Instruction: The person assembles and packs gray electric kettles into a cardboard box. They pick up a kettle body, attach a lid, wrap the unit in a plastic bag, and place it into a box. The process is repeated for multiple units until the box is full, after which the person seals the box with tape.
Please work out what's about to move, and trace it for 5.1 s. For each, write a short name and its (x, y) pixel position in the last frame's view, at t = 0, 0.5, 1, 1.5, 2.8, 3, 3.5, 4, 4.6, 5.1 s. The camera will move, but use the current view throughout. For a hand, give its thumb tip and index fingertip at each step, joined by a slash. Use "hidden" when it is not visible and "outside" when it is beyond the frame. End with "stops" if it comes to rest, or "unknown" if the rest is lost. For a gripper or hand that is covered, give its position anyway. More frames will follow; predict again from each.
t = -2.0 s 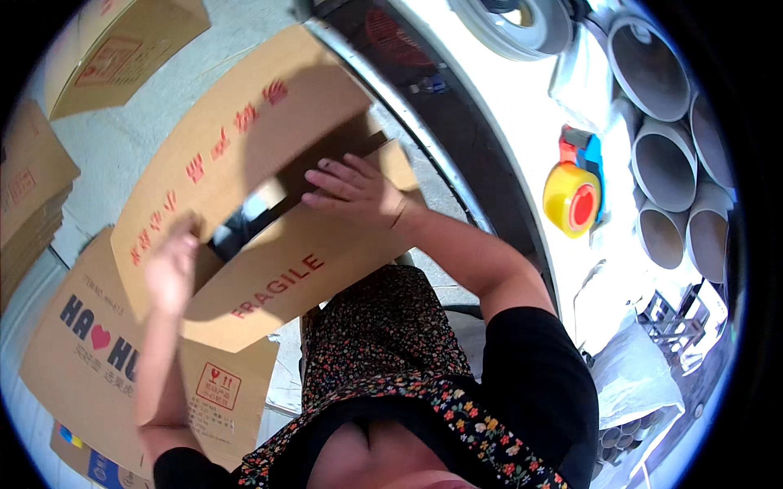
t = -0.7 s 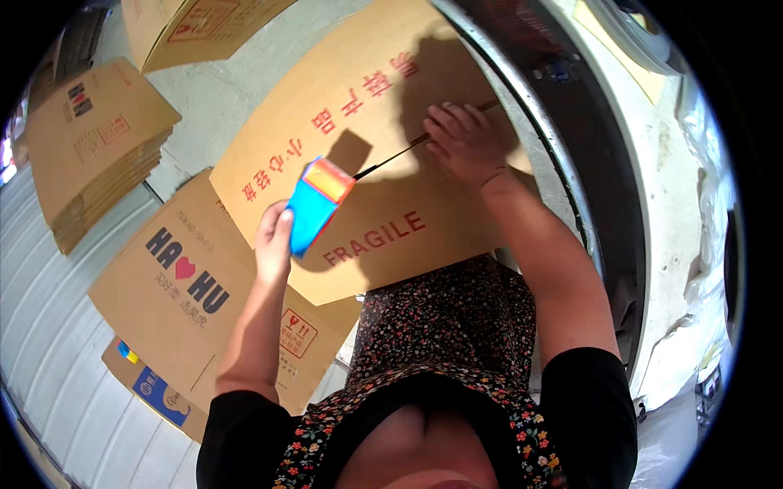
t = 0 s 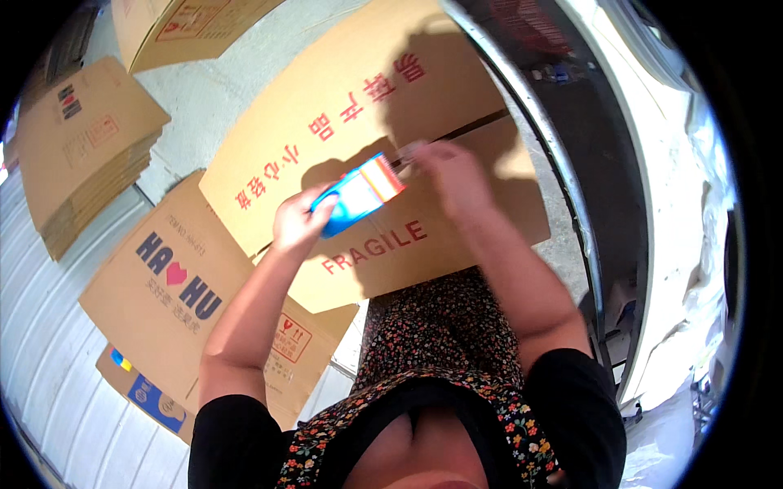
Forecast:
cardboard box with red FRAGILE print: (373, 159) (372, 159) (378, 183) (354, 194) (318, 268) (212, 254) hidden hidden hidden hidden
blue and red tape dispenser: (360, 194) (462, 143) (480, 140) (253, 266) (250, 312) (227, 278) (158, 132) (218, 271) (218, 326) (227, 415)
cardboard box with HAHU logo: (190, 287) (190, 287) (190, 287) (190, 287) (190, 287) (190, 287) (190, 287) (190, 287) (190, 287) (191, 406)
left hand: (337, 196)/(337, 186) (447, 132)/(438, 133) (466, 133)/(455, 144) (242, 270)/(241, 261) (259, 321)/(269, 305) (242, 315)/(245, 300) (139, 151)/(143, 142) (226, 282)/(223, 273) (215, 349)/(217, 337) (230, 429)/(232, 419)
right hand: (425, 145)/(423, 148) (501, 103)/(501, 104) (515, 101)/(508, 100) (343, 180)/(331, 152) (507, 147)/(522, 144) unknown

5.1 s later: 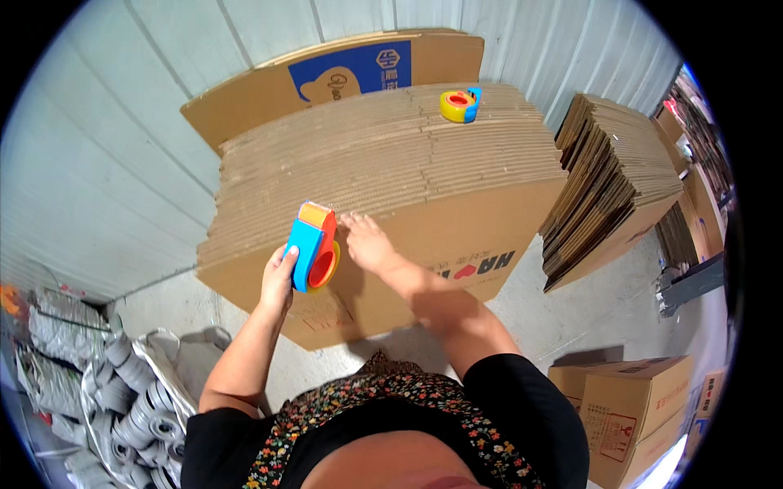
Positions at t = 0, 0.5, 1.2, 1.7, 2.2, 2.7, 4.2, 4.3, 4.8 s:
blue and red tape dispenser: (313, 247) (356, 275) (504, 430) (464, 486) (468, 431) (618, 423) outside outside (483, 390)
cardboard box with HAHU logo: (391, 263) (407, 272) (524, 415) (508, 447) (480, 428) (490, 445) (456, 401) (451, 404) (444, 412)
left hand: (292, 248)/(300, 244) (339, 263)/(337, 248) (492, 399)/(497, 377) (449, 446)/(450, 433) (459, 410)/(458, 398) (609, 398)/(608, 388) outside/(487, 479) outside/(486, 479) (467, 374)/(462, 361)
right hand: (353, 246)/(350, 231) (366, 317)/(374, 312) outside outside (461, 486)/(483, 485) outside (467, 485)/(461, 485) outside outside

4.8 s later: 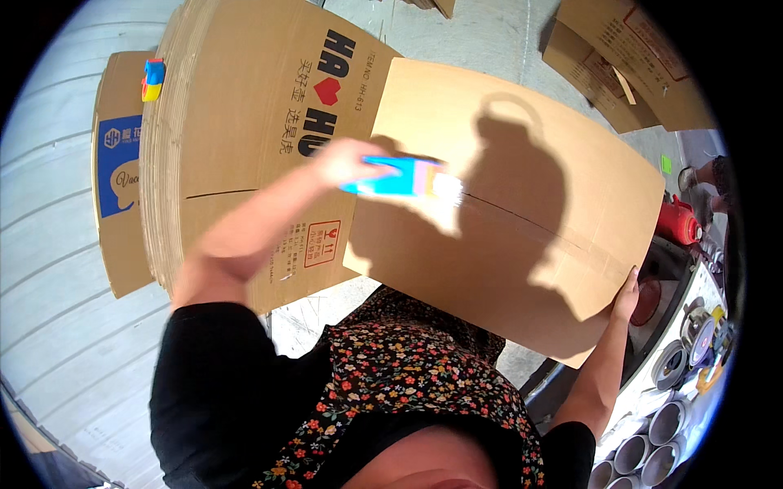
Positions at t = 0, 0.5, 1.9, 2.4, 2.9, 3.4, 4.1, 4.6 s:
blue and red tape dispenser: (398, 177) (344, 175) (577, 426) (617, 399) (620, 414) stops
cardboard box with HAHU logo: (502, 208) (502, 235) (604, 394) (604, 394) (604, 394) (604, 394) (604, 394) (575, 390)
pale green plastic chair: hidden hidden (466, 414) (476, 423) (452, 434) hidden hidden hidden
left hand: (393, 176)/(384, 169) (373, 187)/(365, 187) (579, 407)/(596, 385) (617, 391)/(624, 385) (607, 402)/(612, 394) (564, 425)/(567, 414) (533, 407)/(535, 402) (606, 332)/(631, 331)
right hand: (635, 268)/(626, 269) (628, 314)/(617, 315) (458, 414)/(455, 409) (476, 420)/(474, 413) (496, 424)/(490, 417) (480, 456)/(474, 450) (460, 416)/(456, 413) (474, 436)/(471, 434)

